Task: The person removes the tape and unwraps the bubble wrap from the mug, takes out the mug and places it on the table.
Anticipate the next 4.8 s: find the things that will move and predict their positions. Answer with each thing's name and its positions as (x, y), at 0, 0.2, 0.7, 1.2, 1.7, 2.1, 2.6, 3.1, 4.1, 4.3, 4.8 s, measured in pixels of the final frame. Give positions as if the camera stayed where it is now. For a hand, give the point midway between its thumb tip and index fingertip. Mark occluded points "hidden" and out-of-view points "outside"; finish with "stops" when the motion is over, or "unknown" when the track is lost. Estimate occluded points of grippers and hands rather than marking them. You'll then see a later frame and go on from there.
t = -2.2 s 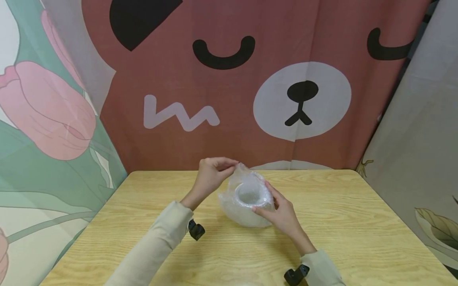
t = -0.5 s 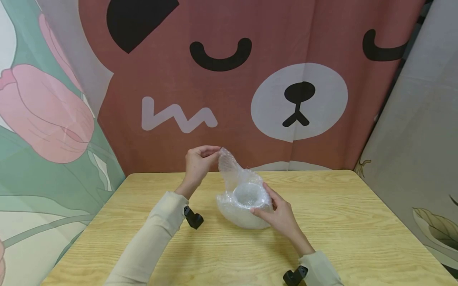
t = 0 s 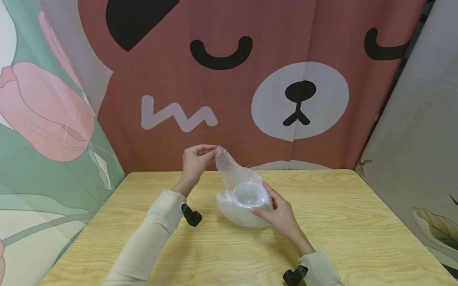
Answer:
left hand: (219, 149) (217, 149) (211, 149) (208, 150) (206, 152) (204, 154) (207, 152) (206, 152) (213, 172) (218, 179) (229, 189)

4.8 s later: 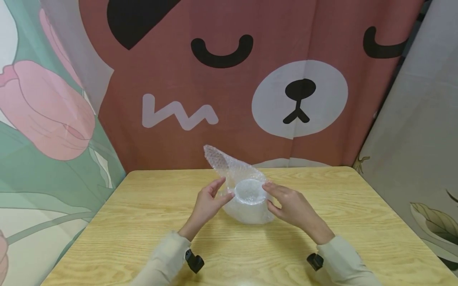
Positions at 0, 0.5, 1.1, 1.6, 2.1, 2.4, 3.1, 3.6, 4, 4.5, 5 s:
left hand: (231, 186) (240, 192) (242, 195) stops

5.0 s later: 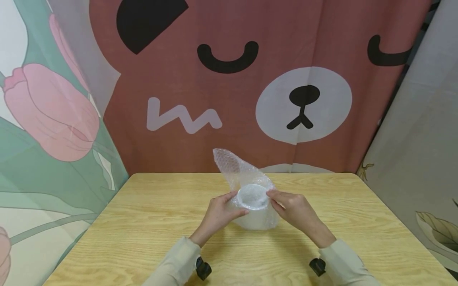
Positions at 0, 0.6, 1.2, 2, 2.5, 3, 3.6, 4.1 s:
right hand: (271, 200) (274, 193) (278, 190) (275, 203) (273, 196) (276, 194) (278, 189) (280, 185)

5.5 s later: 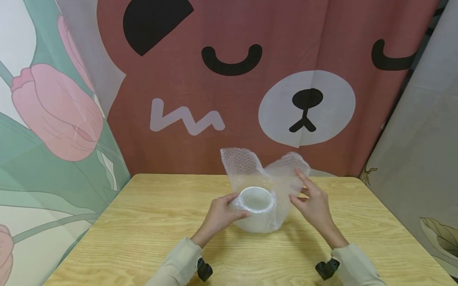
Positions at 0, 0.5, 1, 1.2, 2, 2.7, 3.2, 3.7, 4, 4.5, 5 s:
clear bubble wrap sheet: (264, 191) (267, 190) (270, 189) (271, 189) (276, 190) (278, 189) (279, 190) (280, 191) (281, 192) (281, 195) (281, 197)
right hand: (296, 183) (301, 182) (305, 182) (306, 182) (310, 184) (313, 187) (314, 189) (315, 192) (316, 195) (318, 202) (319, 207)

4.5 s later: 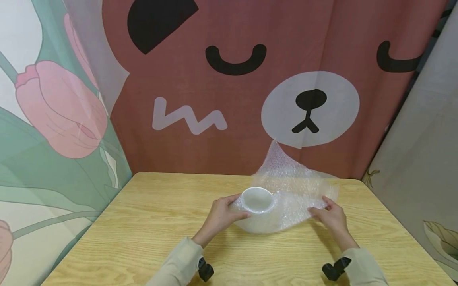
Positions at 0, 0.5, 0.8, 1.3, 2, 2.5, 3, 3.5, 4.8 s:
left hand: (249, 205) (249, 205) (250, 205) (249, 205) (246, 196) (239, 189) (239, 189) (241, 191) (246, 197)
right hand: (320, 204) (321, 209) (321, 211) (321, 209) (322, 200) (310, 187) (293, 185) (287, 186) (277, 196)

